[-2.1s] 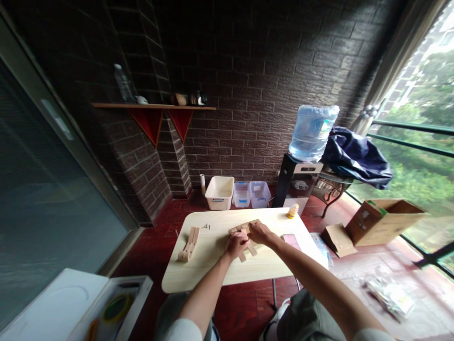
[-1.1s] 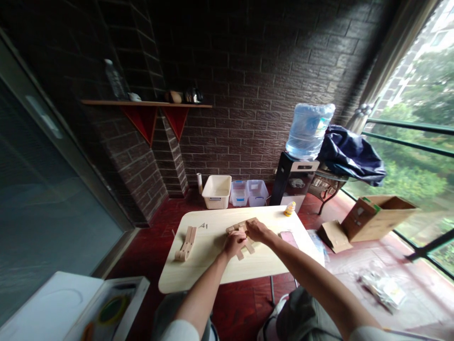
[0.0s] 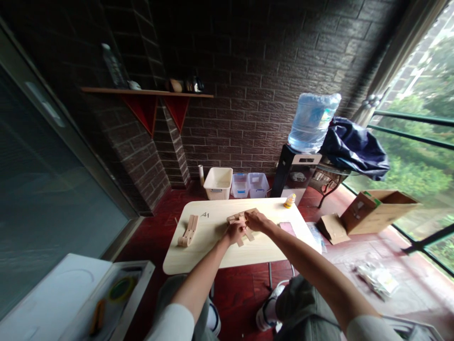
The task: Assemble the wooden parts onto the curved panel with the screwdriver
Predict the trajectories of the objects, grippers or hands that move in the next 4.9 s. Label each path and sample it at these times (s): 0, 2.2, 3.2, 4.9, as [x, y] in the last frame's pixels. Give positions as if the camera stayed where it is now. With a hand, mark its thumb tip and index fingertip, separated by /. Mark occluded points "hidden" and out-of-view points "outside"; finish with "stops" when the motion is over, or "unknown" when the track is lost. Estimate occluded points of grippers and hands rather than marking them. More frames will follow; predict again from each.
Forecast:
small yellow and black screwdriver: [247, 222] [246, 241] stops
right hand: [248, 222]/[247, 218] [247, 244]/[245, 238] stops

